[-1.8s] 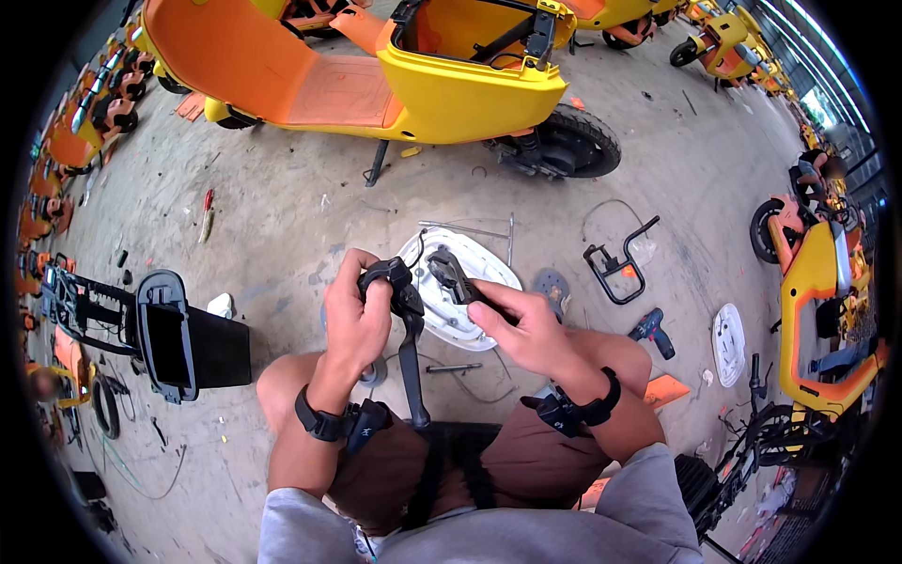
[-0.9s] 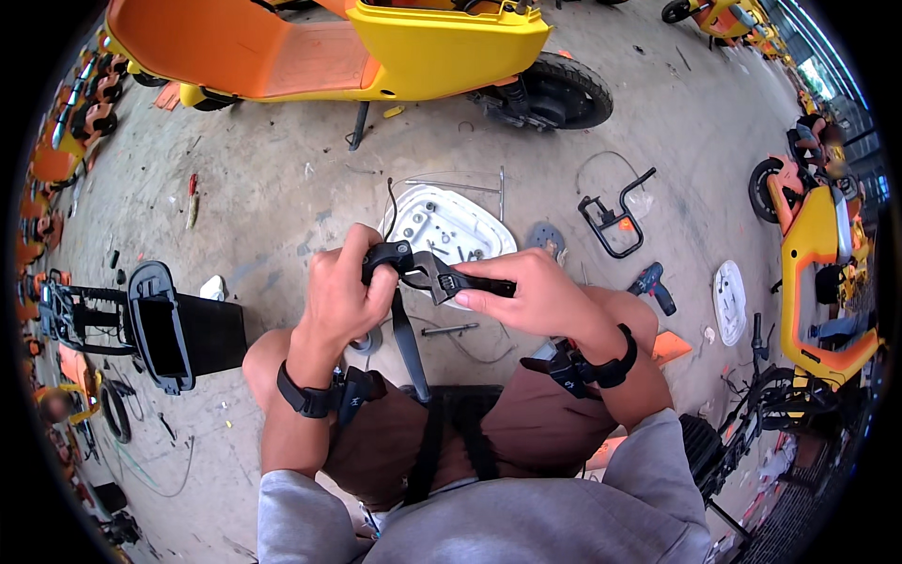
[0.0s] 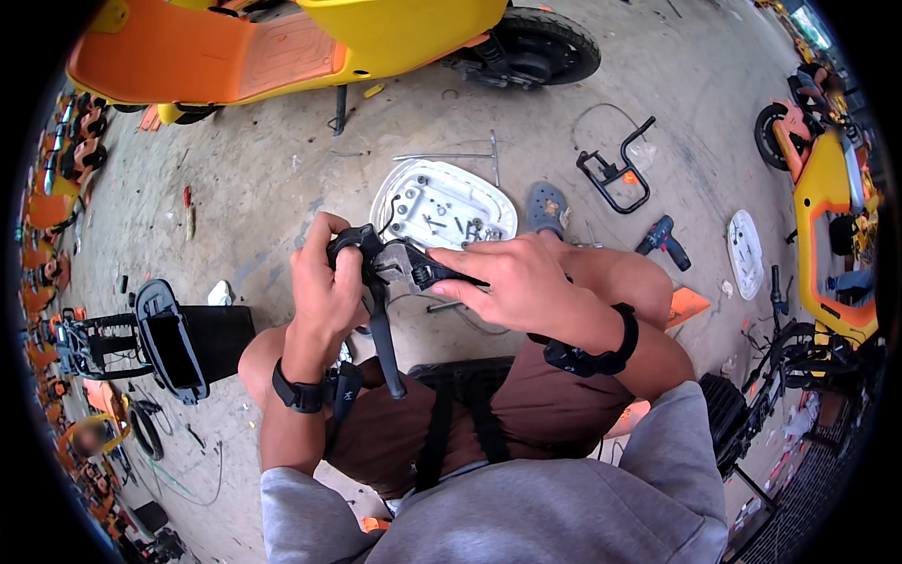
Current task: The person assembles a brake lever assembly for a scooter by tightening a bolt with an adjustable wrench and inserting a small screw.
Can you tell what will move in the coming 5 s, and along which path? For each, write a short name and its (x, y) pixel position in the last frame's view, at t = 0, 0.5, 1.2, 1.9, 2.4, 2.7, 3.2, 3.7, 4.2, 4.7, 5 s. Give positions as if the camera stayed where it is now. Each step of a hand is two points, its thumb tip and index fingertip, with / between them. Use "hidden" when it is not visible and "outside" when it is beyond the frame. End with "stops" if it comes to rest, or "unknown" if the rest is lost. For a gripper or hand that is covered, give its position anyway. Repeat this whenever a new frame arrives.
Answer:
black brake lever assembly: (375, 282) (376, 290) (397, 317) (396, 294) (363, 275) (349, 278) (359, 288) (367, 299) stops
adjustable wrench: (444, 272) (441, 271) (474, 274) (511, 221) (478, 232) (464, 257) (452, 276) (454, 286) (450, 291) (437, 284) (435, 282)
left hand: (347, 248)/(349, 240) (357, 246)/(361, 242) (384, 267)/(391, 266) (373, 255)/(378, 251) (336, 250)/(335, 236) (323, 252)/(321, 236) (332, 260)/(332, 244) (350, 275)/(348, 255) (348, 274)/(347, 259) (345, 260)/(352, 253) (348, 264)/(357, 263)
right hand: (444, 294)/(439, 256) (453, 288)/(443, 263) (486, 276)/(463, 266) (497, 220)/(490, 200) (486, 237)/(465, 243) (479, 268)/(472, 268) (473, 279)/(459, 267) (479, 290)/(463, 285) (473, 296)/(456, 278) (475, 292)/(451, 265) (474, 294)/(449, 263)

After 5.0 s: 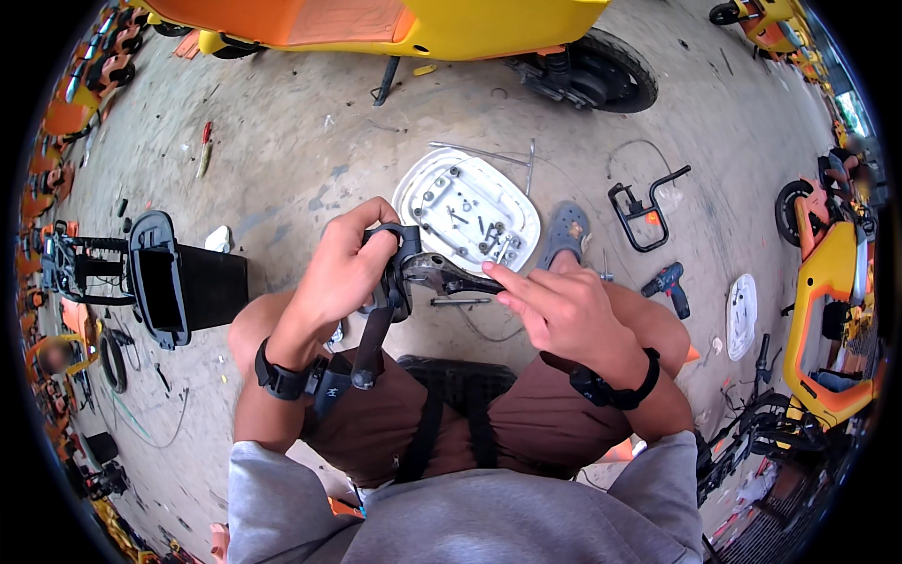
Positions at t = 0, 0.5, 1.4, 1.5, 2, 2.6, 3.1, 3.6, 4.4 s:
adjustable wrench: (472, 282) (476, 282) (490, 295) (488, 300) (482, 296) (464, 284) (476, 282) (498, 277) (499, 279)
left hand: (382, 241)/(391, 243) (394, 248)/(409, 256) (372, 238)/(373, 221) (372, 241)/(374, 223) (378, 256)/(381, 235) (362, 237)/(370, 227) (384, 232)/(393, 232) (408, 248)/(424, 259) (384, 241)/(386, 226)
right hand: (507, 302)/(493, 266) (512, 293)/(497, 270) (511, 299)/(489, 280) (510, 302)/(487, 286) (505, 302)/(481, 287) (497, 292)/(479, 278) (507, 301)/(496, 273) (529, 279)/(507, 267) (515, 284)/(500, 266)

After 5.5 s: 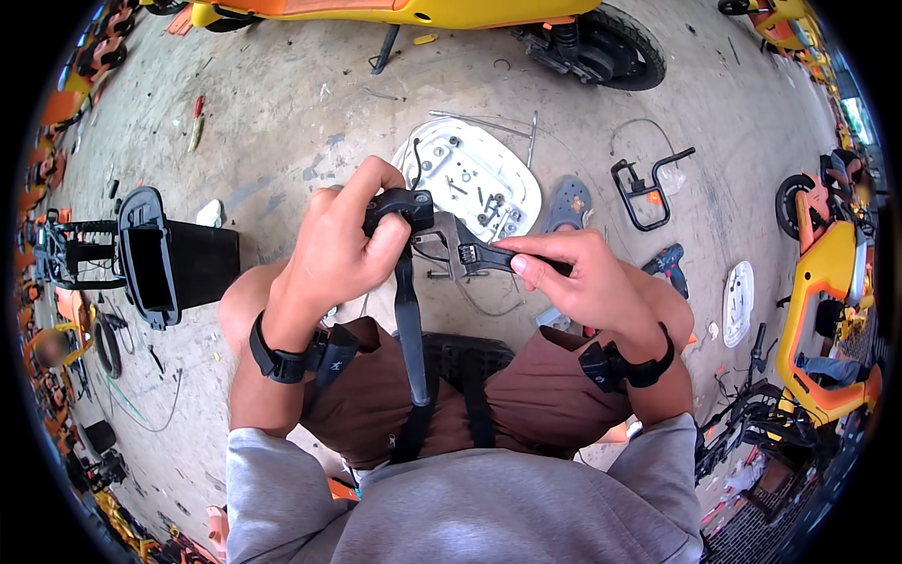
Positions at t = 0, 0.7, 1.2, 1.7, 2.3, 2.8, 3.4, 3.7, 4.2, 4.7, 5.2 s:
black brake lever assembly: (404, 259) (392, 267) (392, 257) (398, 255) (401, 247) (406, 258) (403, 269) (404, 245) (403, 260) (416, 279) (425, 289)
adjustable wrench: (496, 258) (466, 256) (481, 253) (496, 240) (548, 222) (505, 254) (497, 259) (496, 251) (496, 241) (519, 243) (545, 252)
left hand: (390, 215)/(392, 194) (372, 224)/(380, 206) (370, 200)/(377, 194) (401, 196)/(418, 204) (378, 192)/(380, 182) (388, 210)/(390, 188) (392, 224)/(400, 204) (393, 202)/(394, 191) (406, 197)/(419, 207) (420, 217)/(431, 229) (435, 235)/(451, 246)
right hand: (517, 263)/(499, 248) (495, 264)/(480, 247) (507, 266)/(503, 245) (532, 250)/(526, 230) (558, 232)/(552, 208) (523, 254)/(506, 238) (514, 260)/(501, 243) (512, 259)/(506, 241) (533, 252)/(527, 231) (549, 236)/(539, 232) (568, 248)/(560, 249)

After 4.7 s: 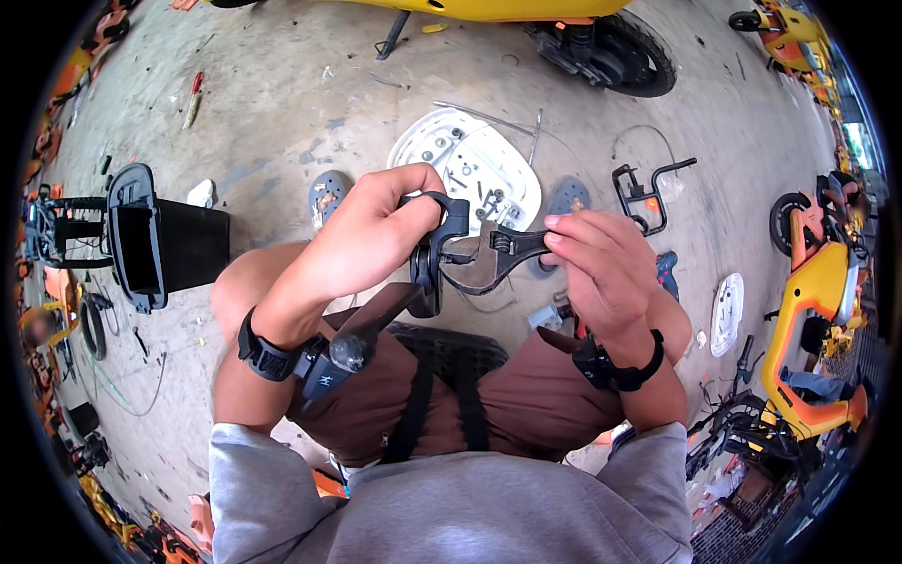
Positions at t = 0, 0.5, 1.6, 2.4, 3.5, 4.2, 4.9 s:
black brake lever assembly: (424, 275) (433, 285) (423, 265) (409, 249) (409, 248) (408, 249) (408, 264)
adjustable wrench: (533, 244) (561, 256) (505, 258) (502, 247) (522, 235) (510, 249) (499, 260)
left hand: (433, 210)/(443, 223) (447, 230)/(462, 242) (414, 217)/(418, 199) (407, 187)/(414, 197) (395, 203)/(394, 183) (390, 207)/(393, 185) (396, 201)/(399, 192)
right hand: (562, 239)/(556, 234) (584, 253)/(579, 254) (520, 259)/(511, 247) (517, 264)/(520, 242) (524, 253)/(521, 220) (506, 258)/(505, 237) (494, 279)/(499, 247)

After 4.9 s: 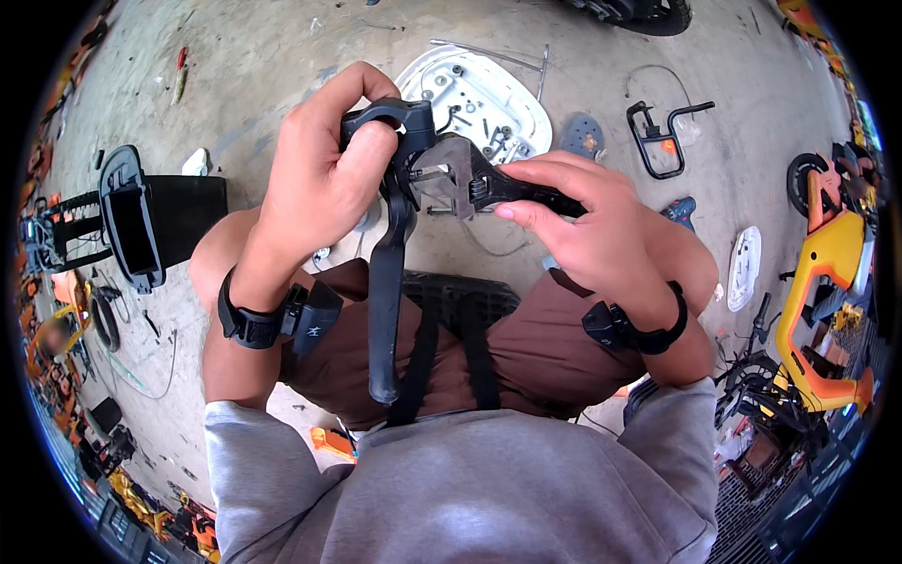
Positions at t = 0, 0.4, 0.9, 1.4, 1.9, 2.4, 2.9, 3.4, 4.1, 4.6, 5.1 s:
black brake lever assembly: (399, 197) (404, 205) (422, 229) (417, 172) (428, 181) (424, 178) (413, 176) (421, 181) (431, 184) stops
adjustable wrench: (507, 189) (510, 186) (556, 192) (534, 170) (538, 187) (532, 187) (527, 183) (533, 181) (546, 189) (540, 192) (529, 192)
left hand: (380, 125)/(384, 117) (402, 123)/(417, 132) (436, 151)/(454, 158) (390, 126)/(391, 112) (405, 142)/(409, 120) (399, 139)/(404, 121) (385, 132)/(389, 121) (401, 135)/(405, 122) (411, 145)/(415, 125) (415, 150)/(418, 127) (407, 149)/(411, 128)
right hand: (502, 211)/(506, 175) (535, 191)/(539, 182) (571, 196)/(570, 189) (530, 194)/(528, 157) (539, 211)/(531, 172) (537, 214)/(530, 172) (529, 215)/(521, 174) (536, 210)/(528, 172) (546, 210)/(540, 173) (539, 211)/(534, 174) (528, 211)/(519, 176)

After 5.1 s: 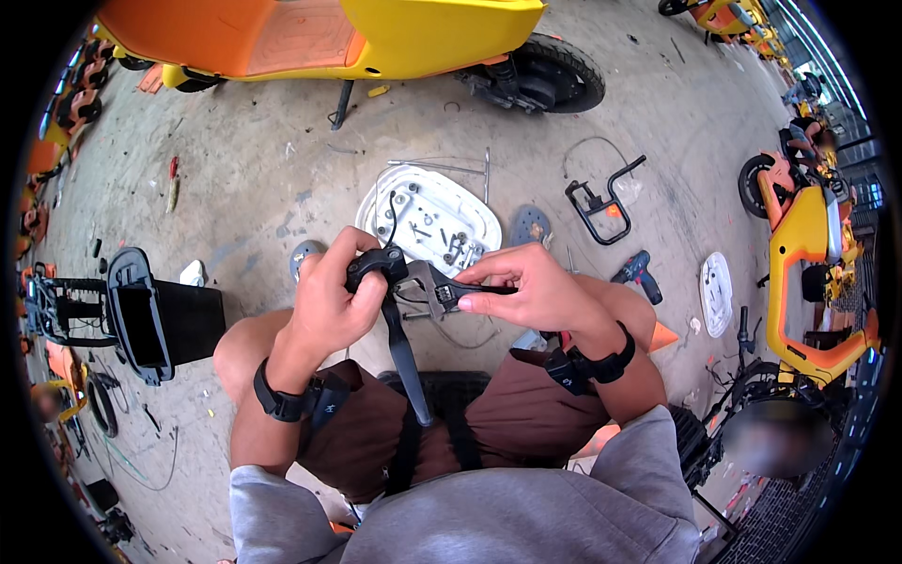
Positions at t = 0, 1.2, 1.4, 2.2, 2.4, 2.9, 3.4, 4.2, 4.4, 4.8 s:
black brake lever assembly: (389, 300) (391, 298) (390, 295) (372, 306) (364, 309) (344, 277) (387, 292) (388, 296) (389, 298) (377, 289)
adjustable wrench: (465, 292) (466, 289) (466, 289) (442, 286) (441, 282) (447, 262) (464, 230) (456, 255) (463, 255) (450, 255)
left hand: (371, 274)/(372, 258) (367, 272)/(369, 258) (369, 268)/(371, 254) (359, 262)/(369, 261) (350, 264)/(355, 265) (328, 232)/(338, 228) (365, 260)/(365, 255) (361, 258)/(365, 256) (367, 253)/(370, 254) (353, 246)/(358, 245)
right hand: (466, 306)/(457, 281) (467, 307)/(460, 276) (465, 304)/(461, 276) (453, 298)/(458, 279) (448, 296)/(451, 279) (453, 275)/(463, 261) (410, 268)/(406, 247) (398, 274)/(395, 261) (405, 271)/(399, 256) (393, 277)/(397, 269)

